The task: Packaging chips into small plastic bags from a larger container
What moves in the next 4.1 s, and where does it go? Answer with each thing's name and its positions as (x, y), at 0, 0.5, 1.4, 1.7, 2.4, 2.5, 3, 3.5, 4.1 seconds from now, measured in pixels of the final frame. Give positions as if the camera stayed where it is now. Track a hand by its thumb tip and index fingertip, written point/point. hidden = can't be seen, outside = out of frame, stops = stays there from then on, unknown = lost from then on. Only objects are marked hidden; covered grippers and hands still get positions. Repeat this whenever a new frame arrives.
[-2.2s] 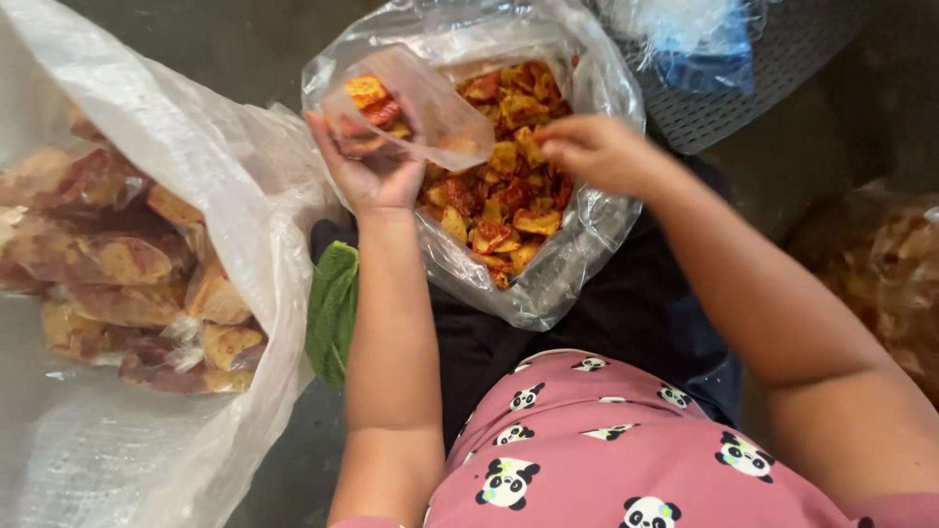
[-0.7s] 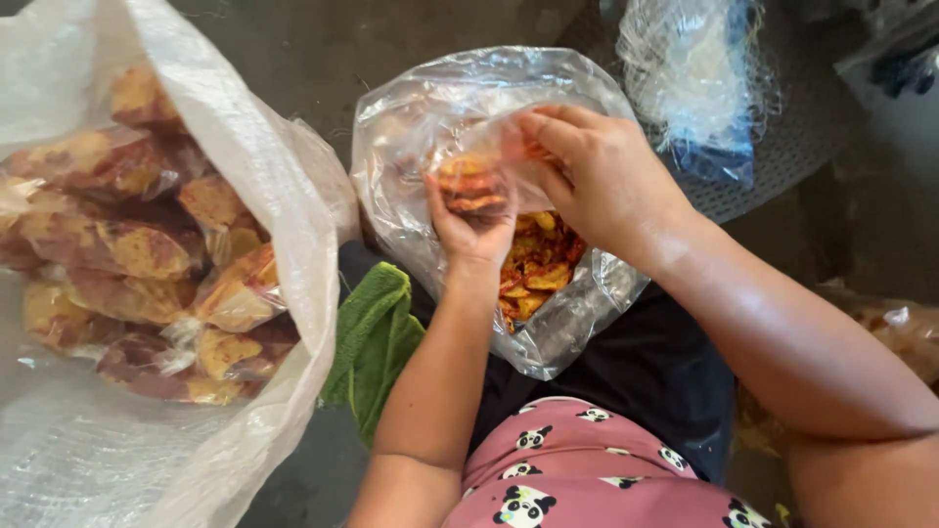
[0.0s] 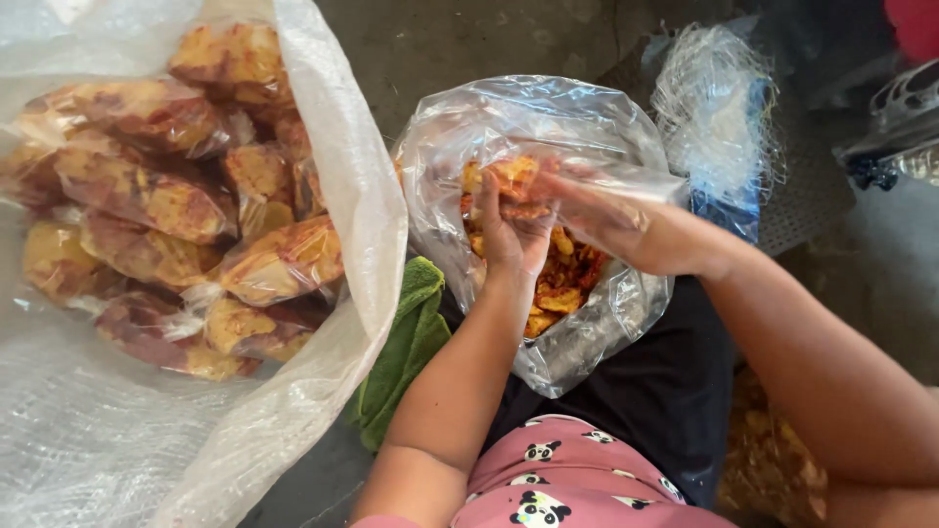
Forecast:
small clear plastic bag: (565, 198) (580, 195) (598, 222) (598, 220) (552, 190) stops
small bunch of red-seasoned chips: (516, 176) (530, 175) (548, 189) (552, 190) (511, 183) (504, 181) (502, 172) stops
left hand: (485, 167)/(508, 173) (497, 177)/(517, 178) (525, 179)/(542, 187) (524, 174)/(546, 183) (477, 170)/(499, 165) (465, 165)/(494, 161) (466, 164)/(494, 157) (465, 163)/(496, 151) (465, 157)/(488, 164)
right hand: (589, 221)/(528, 178) (608, 228)/(587, 186) (572, 235)/(558, 181) (581, 240)/(560, 194) (704, 196)/(666, 175) (689, 197)/(661, 179) (560, 280)/(552, 274) (541, 293)/(537, 272) (545, 289)/(542, 271)

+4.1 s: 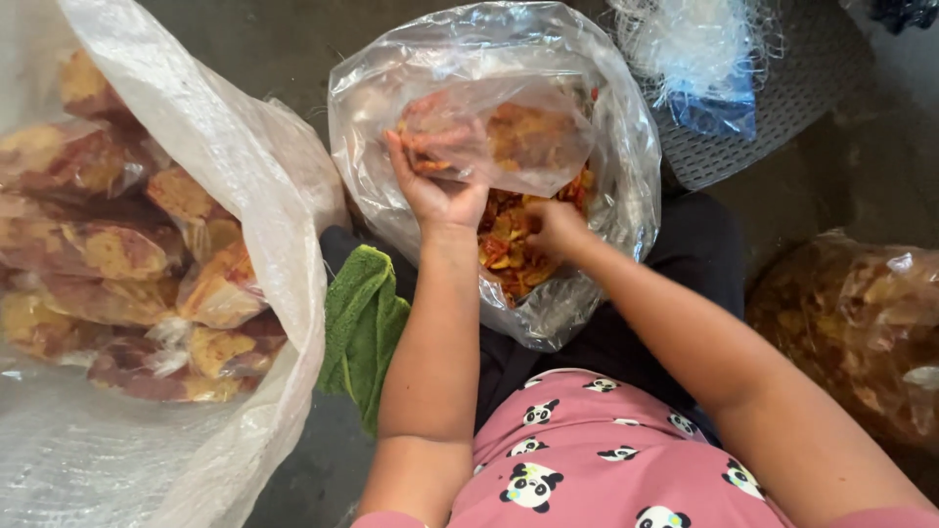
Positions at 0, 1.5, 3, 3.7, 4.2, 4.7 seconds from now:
small clear plastic bag: (487, 135) (468, 136) (481, 138) (465, 146) (498, 145) (465, 131)
small bunch of orange chips: hidden (521, 121) (512, 120) (440, 140) (480, 142) (436, 136)
left hand: (389, 126)/(417, 127) (385, 146)/(406, 137) (402, 153)/(432, 145) (409, 147)/(436, 134) (438, 145)/(472, 150) (389, 140)/(415, 141)
right hand: (528, 241)/(523, 223) (562, 120)/(530, 120) (543, 116)/(520, 88) (494, 184)/(458, 154) (525, 149)/(525, 170) (621, 133)/(598, 119)

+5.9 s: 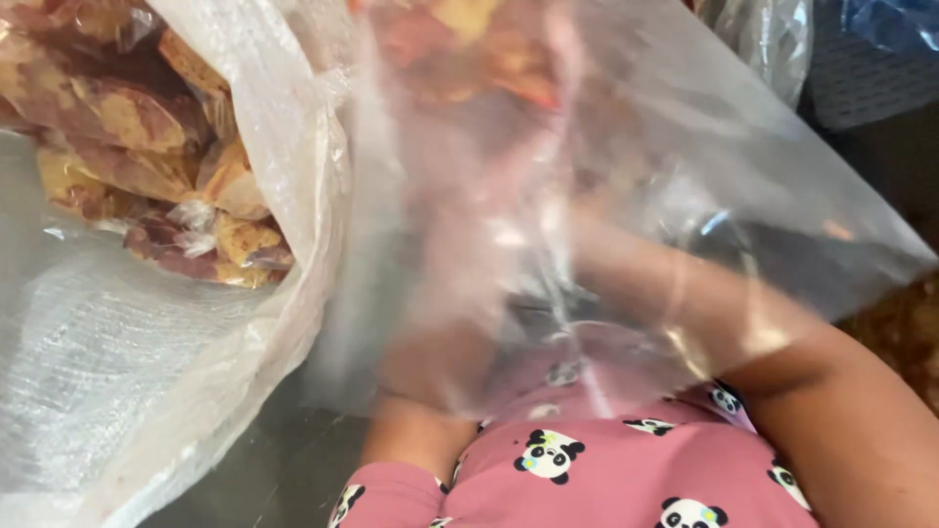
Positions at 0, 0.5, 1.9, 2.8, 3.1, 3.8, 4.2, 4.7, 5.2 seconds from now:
small clear plastic bag: (543, 147) hidden (584, 45) (543, 83) (546, 85) (527, 76) (512, 87) (512, 65) (530, 65)
green cloth: (447, 323) (505, 397) (512, 343) stops
large yellow chip: hidden hidden (631, 134) (572, 158) (530, 131) (514, 103) (503, 94) (490, 76) (503, 71)
right hand: (466, 219)/(450, 212) (597, 420)/(596, 421) (707, 156)/(707, 149) (618, 170)/(610, 153) (559, 158)/(564, 134) (535, 132)/(531, 108) (567, 146)/(555, 132) (601, 188)/(588, 179) (571, 171)/(577, 158)

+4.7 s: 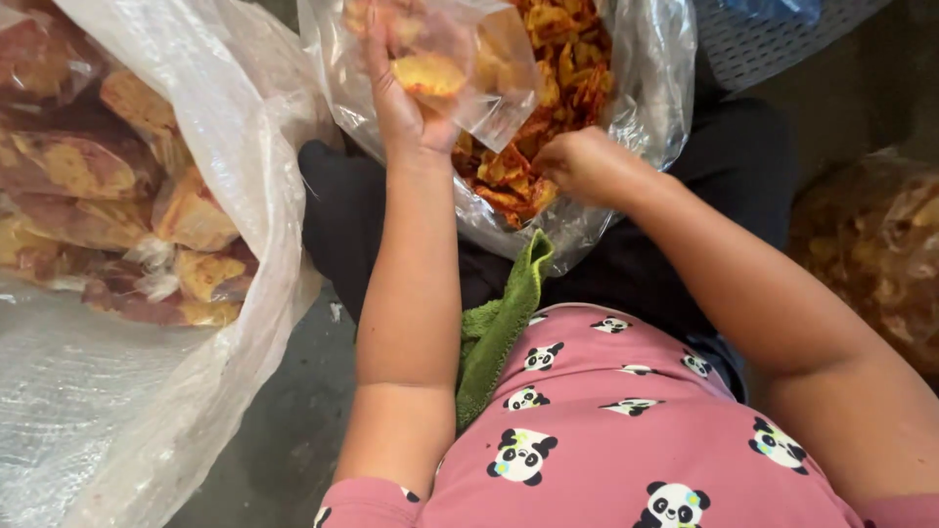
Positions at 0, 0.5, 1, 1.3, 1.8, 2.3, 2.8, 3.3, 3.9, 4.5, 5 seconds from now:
small clear plastic bag: (448, 62) (463, 59) (457, 59) (458, 55) (452, 57) (436, 61) (444, 58) (449, 65) (448, 64) (467, 69) (450, 70)
large yellow chip: (428, 75) (440, 69) (442, 76) (440, 75) (433, 77) (420, 77) (429, 77) (433, 83) (459, 90) (462, 91) hidden
small orange chip: hidden hidden hidden hidden hidden hidden hidden (552, 98) (490, 59) (484, 75) (457, 86)
left hand: (374, 20)/(398, 11) (390, 17)/(412, 2) (393, 19)/(420, 6) (389, 19)/(419, 9) (381, 23)/(409, 11) (367, 18)/(389, 1) (379, 21)/(399, 6) (388, 26)/(412, 18) (410, 31)/(444, 21) (412, 38)/(442, 17) (411, 38)/(440, 27)
right hand: (553, 170)/(540, 165) (522, 159)/(526, 148) (537, 173)/(509, 162) (542, 180)/(512, 162) (517, 152)/(507, 128) (481, 147)/(493, 120) (586, 124)/(587, 106) (567, 105)/(571, 91) (516, 47)/(520, 74) (520, 91)/(535, 83) (479, 98)/(509, 89)

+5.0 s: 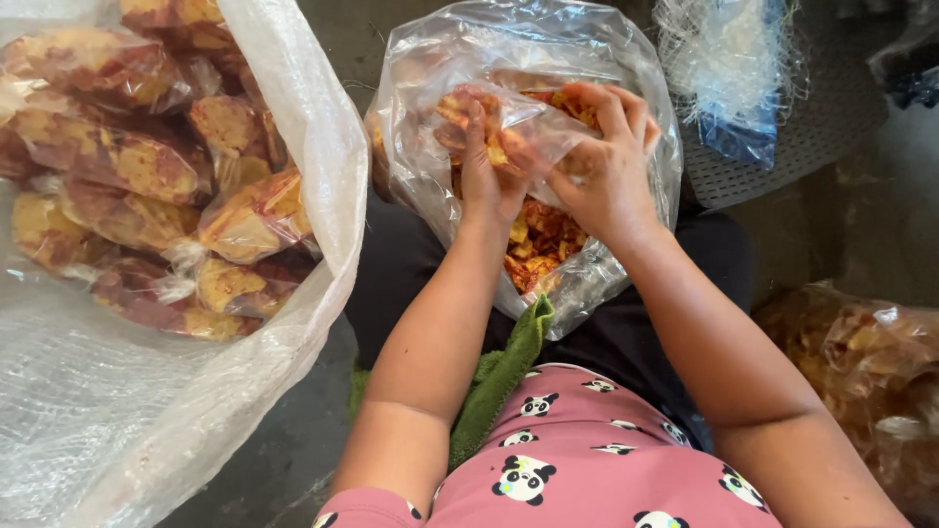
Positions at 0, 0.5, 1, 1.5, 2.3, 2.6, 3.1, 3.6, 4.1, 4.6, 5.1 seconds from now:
small clear plastic bag: (506, 135) (506, 131) (515, 126) (524, 125) (517, 119) (510, 117) (510, 120) (525, 117) (506, 122) (508, 127) (527, 119)
small orange chip: (514, 147) (517, 140) (520, 141) (522, 137) (522, 139) (520, 140) (519, 139) (512, 128) (504, 120) (505, 124) hidden
small yellow chip: hidden hidden hidden hidden hidden hidden hidden hidden hidden (605, 117) (544, 107)
left hand: (479, 106)/(500, 103) (470, 105)/(504, 101) (489, 105)/(516, 99) (491, 104)/(527, 105) (500, 106)/(489, 91) (503, 103)/(490, 95) (507, 81)/(539, 105) (494, 96)/(510, 82) (470, 90)/(488, 114) (474, 88)/(504, 102) (498, 96)/(536, 99)
right hand: (530, 159)/(554, 156) (532, 129)/(557, 145) (530, 155)/(568, 161) (538, 145)/(593, 73) (537, 149)/(587, 71) (530, 139)/(542, 150) (523, 155)/(532, 133) (579, 117)/(571, 95) (582, 168)/(574, 155) (607, 136)/(612, 111) (558, 131)/(565, 117)

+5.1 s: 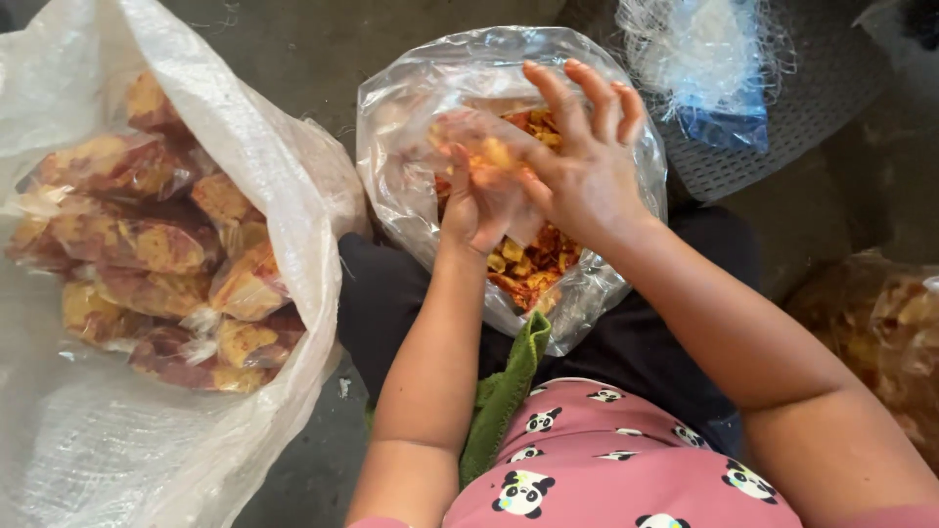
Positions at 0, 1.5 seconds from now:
small clear plastic bag: (484, 164) (464, 167)
small yellow chip: (496, 153) (454, 149)
left hand: (455, 147)/(493, 142) (416, 150)/(463, 148)
right hand: (515, 172)/(517, 159) (537, 192)/(535, 180)

